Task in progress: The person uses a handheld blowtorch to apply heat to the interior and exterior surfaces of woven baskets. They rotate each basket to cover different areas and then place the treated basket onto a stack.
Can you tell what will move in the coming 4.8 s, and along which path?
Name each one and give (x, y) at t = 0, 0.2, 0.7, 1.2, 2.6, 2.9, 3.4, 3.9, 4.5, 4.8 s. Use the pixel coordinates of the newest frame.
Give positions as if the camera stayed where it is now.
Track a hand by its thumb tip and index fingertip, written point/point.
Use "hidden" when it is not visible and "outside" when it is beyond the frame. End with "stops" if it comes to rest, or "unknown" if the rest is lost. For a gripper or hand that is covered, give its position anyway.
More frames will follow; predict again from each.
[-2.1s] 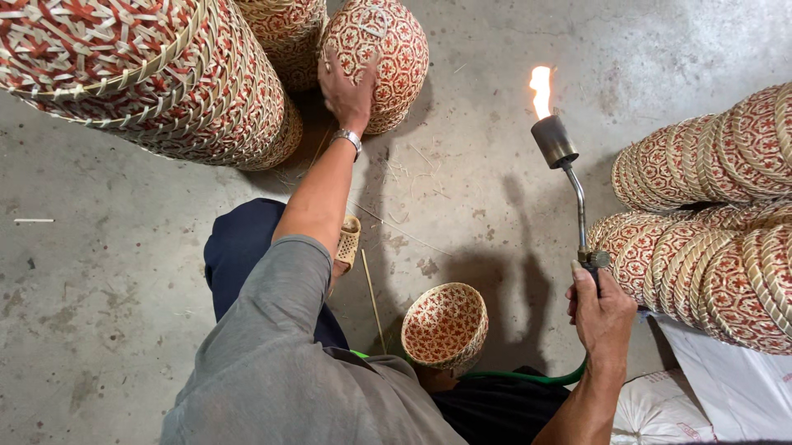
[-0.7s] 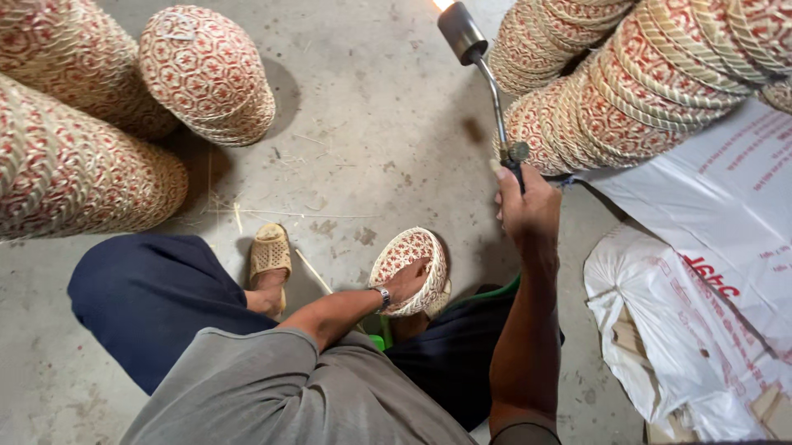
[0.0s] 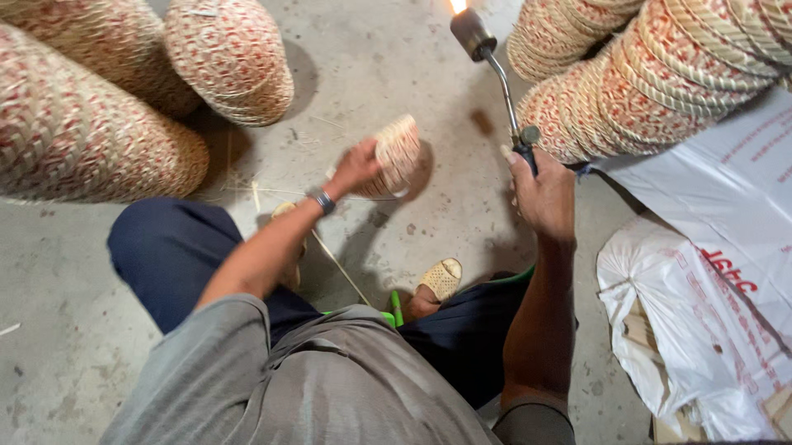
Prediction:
blowtorch with green hose: (505, 89) (451, 121) (405, 126) (384, 141) (385, 157) (400, 146) (410, 121) (388, 126) (373, 154) (390, 135)
woven basket with white loop: (391, 158) (320, 127) (216, 116) (218, 90) (234, 60) (230, 69) (242, 116) (260, 89) (237, 67) (240, 56)
left hand: (387, 165)/(386, 151) (319, 103)/(313, 103) (160, 55)/(177, 88) (139, 51)/(168, 64) (159, 48)/(189, 42) (154, 38)/(188, 48) (216, 53)/(225, 87) (264, 72)/(278, 68) (218, 58)/(235, 44) (203, 53)/(214, 33)
right hand: (510, 153)/(516, 175) (482, 179)/(490, 199) (450, 194)/(467, 210) (434, 202)/(445, 206) (424, 210)/(431, 225) (444, 202)/(453, 226) (448, 180)/(457, 204) (424, 180)/(442, 201) (408, 202)/(427, 216) (422, 194)/(436, 212)

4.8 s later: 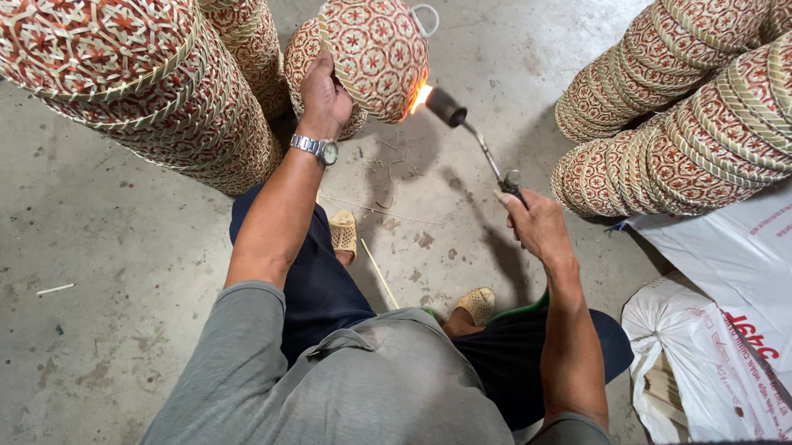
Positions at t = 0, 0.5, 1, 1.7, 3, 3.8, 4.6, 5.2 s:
blowtorch with green hose: (481, 143) (492, 140) (510, 137) (495, 155) (507, 136) (530, 109) (551, 108) (533, 117)
woven basket with white loop: (375, 57) (387, 53) (380, 53) (383, 54) (388, 69) (433, 94) (464, 127) (460, 191)
left hand: (324, 53)/(337, 39) (333, 42)/(347, 41) (313, 33)/(329, 28) (308, 33)/(330, 28) (404, 119)/(400, 122) (423, 165)/(415, 162) (453, 204)/(452, 196) (435, 155)/(439, 134)
right hand: (502, 197)/(509, 216) (518, 193)/(522, 217) (535, 193)/(536, 219) (524, 205)/(523, 226) (530, 193)/(538, 217) (539, 156)/(546, 181) (508, 163)/(515, 182) (515, 181)/(532, 192)

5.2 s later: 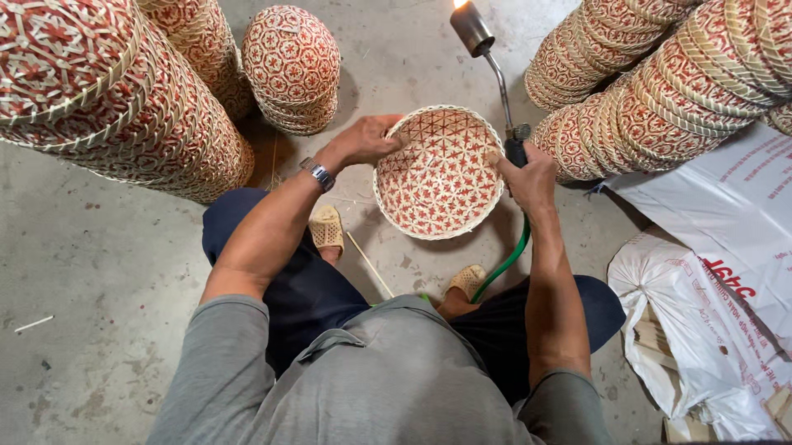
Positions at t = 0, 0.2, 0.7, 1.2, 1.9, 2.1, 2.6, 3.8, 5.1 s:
blowtorch with green hose: (502, 89) (509, 87) (451, 125) (465, 97) (491, 121) (480, 101) (449, 120) (421, 119) (446, 139)
woven basket with white loop: (438, 172) (435, 159) (431, 108) (412, 99) (392, 72) (398, 83) (395, 67) (393, 57) (344, 53)
left hand: (407, 138)/(410, 116) (398, 128)/(403, 128) (383, 116)/(386, 106) (373, 115)/(374, 98) (352, 99)/(353, 79) (356, 102)/(359, 89) (359, 99)/(355, 86) (347, 87)/(340, 73) (319, 88)/(312, 85)
right hand: (491, 156)/(510, 165) (505, 151)/(513, 164) (470, 173)/(480, 176) (481, 154)/(489, 163) (507, 167)/(519, 181) (492, 154)/(502, 169) (464, 155)/(479, 163) (444, 153)/(462, 159) (471, 183)/(489, 190)

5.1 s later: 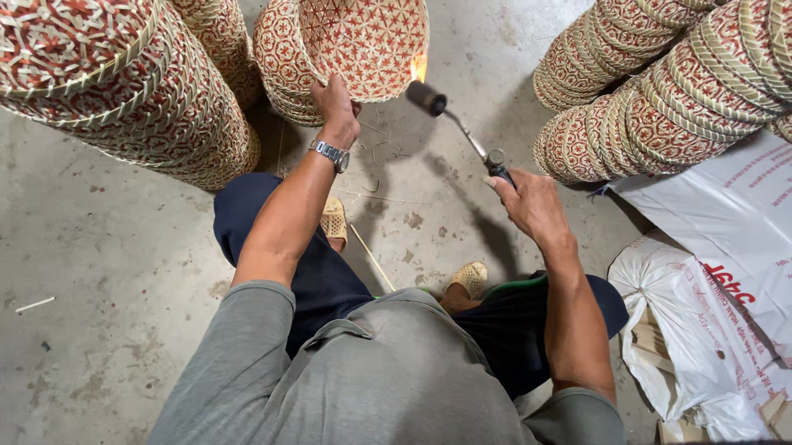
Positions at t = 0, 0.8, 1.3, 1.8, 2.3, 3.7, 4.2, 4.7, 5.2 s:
blowtorch with green hose: (467, 132) (504, 127) (515, 129) (512, 122) (515, 125) (516, 102) (565, 72) (552, 82) (549, 76)
woven basket with white loop: (364, 42) (387, 51) (386, 63) (383, 101) (363, 52) (302, 27) (300, 23) (300, 17) (328, 31)
left hand: (337, 76)/(329, 73) (335, 76)/(340, 72) (331, 68)/(329, 72) (334, 68)/(334, 64) (350, 84)/(354, 75) (317, 74)/(327, 73) (327, 38)/(274, 16) outside (321, 26)/outside
right hand: (491, 178)/(507, 185) (528, 172)/(538, 193) (537, 174)/(542, 196) (543, 172)/(549, 198) (550, 177)/(553, 202) (541, 156)/(536, 173) (568, 135)/(559, 148) (559, 142)/(554, 157) (558, 135)/(553, 153)

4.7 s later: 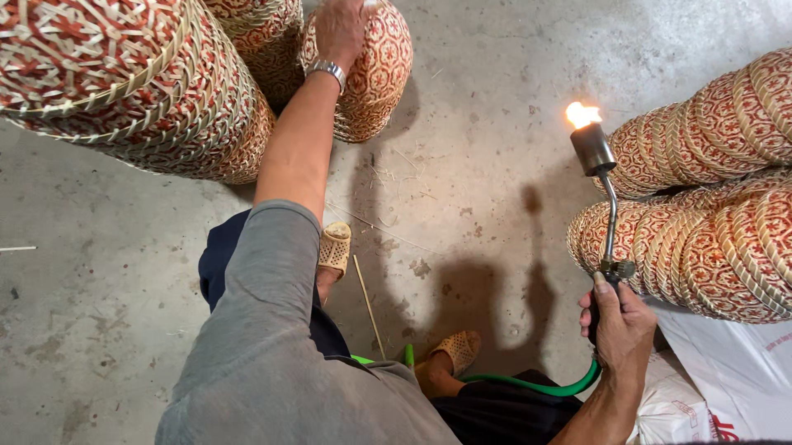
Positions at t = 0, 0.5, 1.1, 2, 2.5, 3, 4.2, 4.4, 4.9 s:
blowtorch with green hose: (613, 210) (611, 203) (653, 217) outside outside outside (700, 230) (690, 231) (677, 253)
woven basket with white loop: (356, 47) (385, 73) stops
stack of woven baskets: (718, 257) (718, 257) (718, 257) (718, 257) outside (763, 206) (507, 302) (526, 307) (526, 307)
red-patterned woven basket: hidden hidden hidden hidden hidden hidden (380, 236) (401, 238) (410, 234)
left hand: (371, 8)/(357, 6) (378, 54)/(353, 2) (536, 224)/(533, 231) outside/(748, 213) outside (755, 159)/(761, 145) (368, 200)/(370, 205) (417, 246)/(397, 207) (422, 238)/(406, 192)
right hand: (600, 280)/(589, 290) (601, 273)/(589, 288) (602, 292)/(623, 281) outside outside outside (645, 270)/(652, 278) (641, 269)/(651, 277) (632, 286)/(643, 294)

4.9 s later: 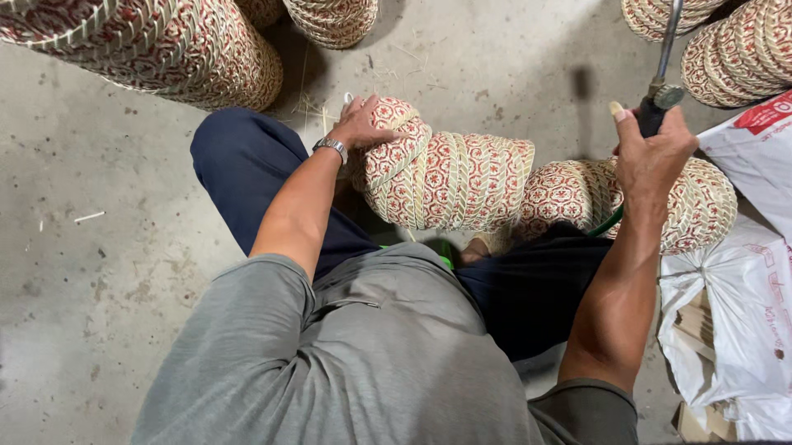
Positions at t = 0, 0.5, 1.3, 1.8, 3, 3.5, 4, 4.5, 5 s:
blowtorch with green hose: (666, 52) (640, 60) (627, 23) (611, 17) (495, 7) (467, 1) (489, 17) (500, 5) (519, 33)
red-patterned woven basket: (386, 140) (365, 126) (405, 67) (500, 107) outside (435, 5) outside outside outside
left hand: (397, 138)/(373, 96) (352, 98)/(336, 88) (371, 47)/(386, 30) (450, 56)/(469, 35) (388, 30)/(384, 10) (391, 35)/(375, 15) (383, 32)/(372, 4) (381, 32)/(367, 4) (366, 24)/outside
right hand: (619, 113)/(633, 120) (604, 121)/(621, 129) (590, 102)/(608, 109) (562, 87)/(579, 94) (516, 72)/(536, 87) (488, 73)/(514, 90) (498, 75)/(522, 87) (508, 78)/(528, 91) (524, 96)/(538, 123)

